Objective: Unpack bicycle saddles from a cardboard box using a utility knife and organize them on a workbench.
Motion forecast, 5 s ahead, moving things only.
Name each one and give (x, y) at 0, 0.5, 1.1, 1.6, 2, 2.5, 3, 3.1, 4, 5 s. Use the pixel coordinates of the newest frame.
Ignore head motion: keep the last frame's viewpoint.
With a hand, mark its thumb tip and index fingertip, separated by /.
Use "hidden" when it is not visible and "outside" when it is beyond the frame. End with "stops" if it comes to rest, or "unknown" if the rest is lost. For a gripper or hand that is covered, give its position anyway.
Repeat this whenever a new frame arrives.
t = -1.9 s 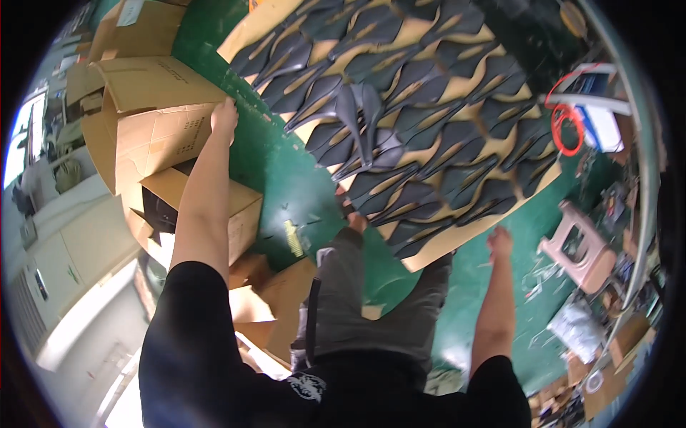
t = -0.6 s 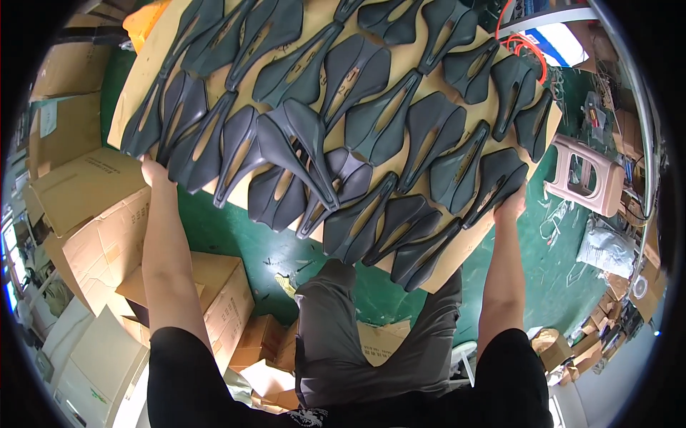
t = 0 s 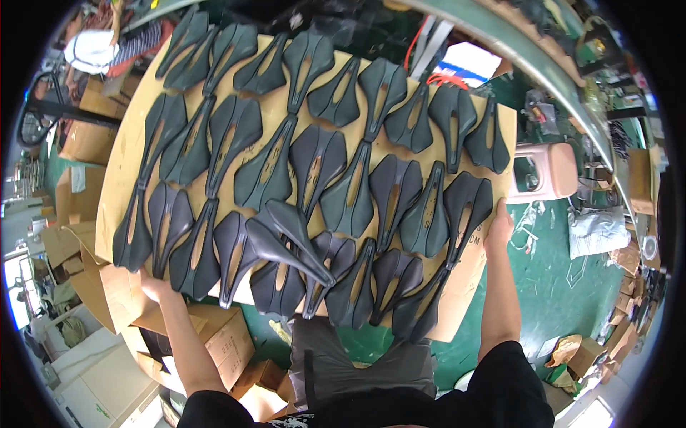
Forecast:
flattened cardboard box: (311, 182) (318, 183) (325, 221) (339, 210) (364, 216) (385, 247) (384, 293) (382, 301) (323, 322) (263, 359)
batch of black bicycle saddles: (311, 180) (320, 173) (330, 156) (352, 97) (366, 45) stops
left hand: (138, 265)/(143, 253) (142, 256)/(150, 248) (131, 232)/(136, 218) (110, 207)/(115, 199) (101, 212)/(107, 195) (107, 234)/(105, 219) (114, 280)/(115, 265) (118, 285)/(119, 271) (134, 292)/(133, 278) (137, 360)/(136, 346)
right hand: (503, 200)/(490, 206) (513, 182)/(504, 190) (527, 174)/(519, 177) (533, 163)/(526, 162) (542, 161)/(528, 161) (542, 197)/(527, 195) (540, 223)/(522, 221) (540, 224)/(521, 222) (469, 272)/(454, 267) (414, 317)/(406, 299)

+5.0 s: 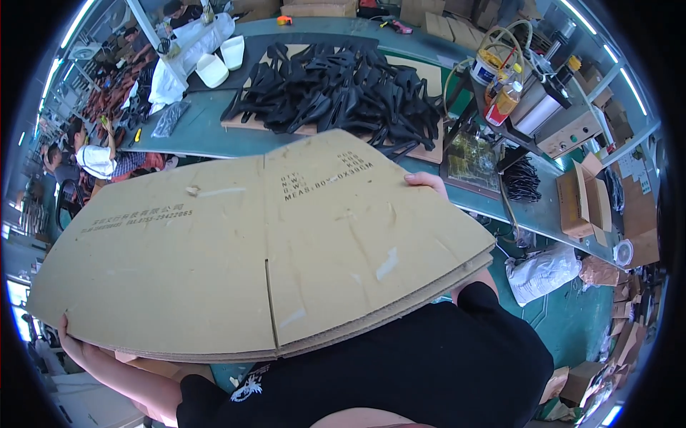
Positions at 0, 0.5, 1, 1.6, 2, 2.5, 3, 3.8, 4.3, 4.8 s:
flattened cardboard box: (263, 246) (289, 123) (363, 53) (417, 6) (455, 28) (455, 28) hidden hidden hidden hidden
left hand: (61, 311)/(67, 299) (104, 198)/(113, 184) (273, 73)/(275, 70) outside (444, 71)/(445, 72) (353, 85)/(355, 82) (280, 210)/(273, 204) (419, 333)/(405, 331) (454, 332)/(412, 337) unknown
right hand: (413, 186)/(400, 184) (441, 143)/(416, 131) (452, 89)/(437, 85) (432, 138)/(418, 140) (432, 150)/(423, 155) (431, 154)/(427, 158) (408, 187)/(406, 189) (398, 213)/(392, 211) (437, 242)/(432, 236) (461, 266)/(457, 261)

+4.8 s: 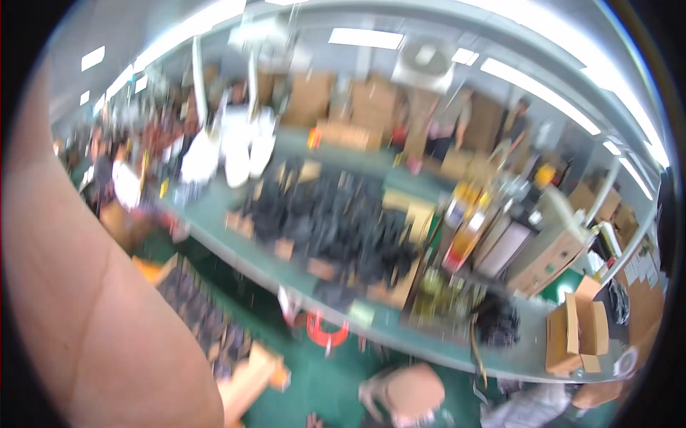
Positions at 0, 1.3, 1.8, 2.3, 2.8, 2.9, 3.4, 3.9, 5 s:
drink bottle with red and gold label: (463, 244) (436, 232) (468, 364) (485, 386) (478, 362) (466, 369) (462, 360) (485, 373) (575, 312)
white bottle cap: (435, 203) (435, 203) (505, 352) (532, 373) (508, 352) (500, 360) (503, 349) (537, 355) (594, 335)
right hand: (409, 404)/(407, 398) outside (501, 348)/(510, 338) (530, 373)/(536, 364) (519, 350)/(522, 339) (516, 355)/(516, 338) (514, 355)/(516, 330) (545, 374)/(545, 352) (593, 340)/(607, 323)

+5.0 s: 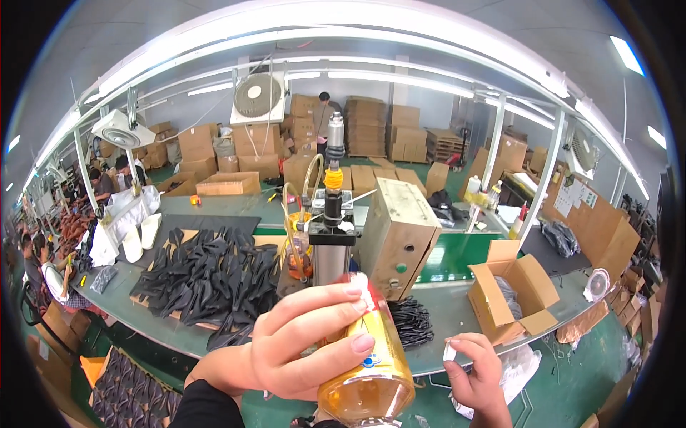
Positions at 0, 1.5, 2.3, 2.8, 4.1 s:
drink bottle with red and gold label: (362, 353) (618, 355) (543, 278) (434, 361) (401, 416)
white bottle cap: (450, 352) (478, 370) (465, 362) (472, 367) outside
left hand: (370, 360)/(371, 335) (494, 318)/(546, 345) (461, 298)/(492, 297) (418, 395)/(433, 353) outside/(411, 417)
right hand: (443, 363)/(453, 344) (475, 375)/(481, 362) (460, 371)/(467, 354) (452, 407)/(467, 378) outside

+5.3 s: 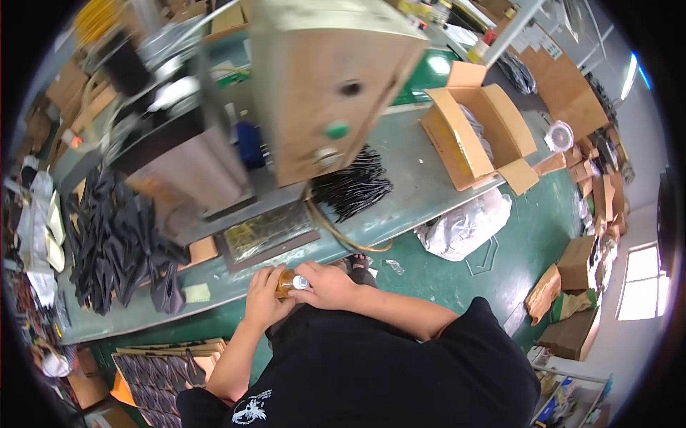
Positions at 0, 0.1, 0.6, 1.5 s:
drink bottle with red and gold label: (284, 284) (344, 243) (437, 150) (442, 147)
white bottle cap: (300, 282) (362, 237) (411, 186) (454, 138)
left hand: (290, 296)/(282, 266) (327, 271)/(317, 241) (295, 290)/(294, 274) (280, 263)/(283, 249)
right hand: (293, 297)/(300, 275) (345, 249)/(352, 237) (443, 145)/(446, 144) (378, 209)/(380, 200)

